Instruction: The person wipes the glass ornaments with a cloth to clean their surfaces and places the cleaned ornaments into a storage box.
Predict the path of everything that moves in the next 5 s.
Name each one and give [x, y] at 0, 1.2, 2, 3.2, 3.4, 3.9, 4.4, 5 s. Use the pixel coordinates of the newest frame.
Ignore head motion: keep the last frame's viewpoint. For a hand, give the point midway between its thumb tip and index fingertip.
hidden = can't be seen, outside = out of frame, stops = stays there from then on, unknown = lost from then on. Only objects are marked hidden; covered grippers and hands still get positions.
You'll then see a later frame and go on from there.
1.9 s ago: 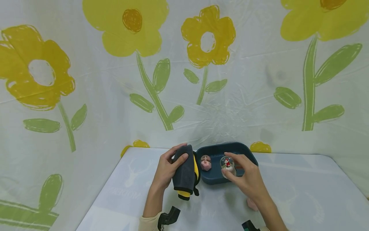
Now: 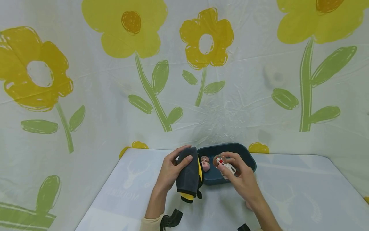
gray and yellow cloth: [189, 174] [196, 177] [196, 178] [195, 178] [195, 178] [196, 178] stops
snow globe with white base and red figure: [224, 165] [213, 166] [211, 167] [211, 166] [211, 166] [211, 167] stops
left hand: [190, 153] [197, 155] [198, 156] [198, 156] [198, 156] [199, 157] stops
right hand: [220, 162] [213, 169] [213, 169] [215, 171] [215, 170] [215, 167] [219, 172] [214, 167]

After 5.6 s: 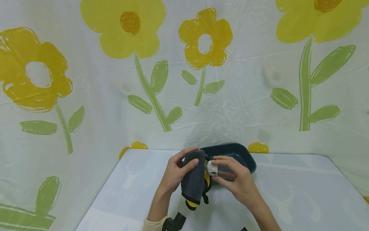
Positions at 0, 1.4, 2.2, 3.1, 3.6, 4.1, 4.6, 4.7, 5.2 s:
left hand: [197, 156] [200, 158] [203, 159] [204, 159] [203, 159] stops

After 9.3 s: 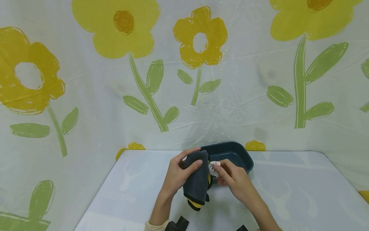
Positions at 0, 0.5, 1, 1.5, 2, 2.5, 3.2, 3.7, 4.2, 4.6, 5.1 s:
snow globe with white base and red figure: [212, 168] [209, 166] [209, 166] [210, 166] [211, 164] [215, 168] [214, 167] [214, 166] [216, 164] [219, 161] [223, 163]
right hand: [213, 168] [211, 168] [212, 170] [212, 169] [212, 166] [219, 169] [215, 167] [213, 168] [217, 165] [222, 162] [222, 160]

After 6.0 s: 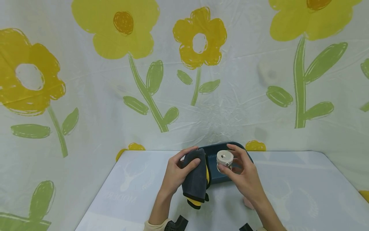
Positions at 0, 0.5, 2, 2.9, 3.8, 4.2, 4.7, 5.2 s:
snow globe with white base and red figure: [225, 161] [224, 160] [219, 165] [213, 166] [211, 168] [214, 169] stops
left hand: [197, 156] [197, 155] [197, 156] [197, 156] [198, 157] [201, 159] stops
right hand: [223, 157] [222, 161] [216, 167] [213, 168] [211, 169] [213, 167] [217, 172] [212, 168]

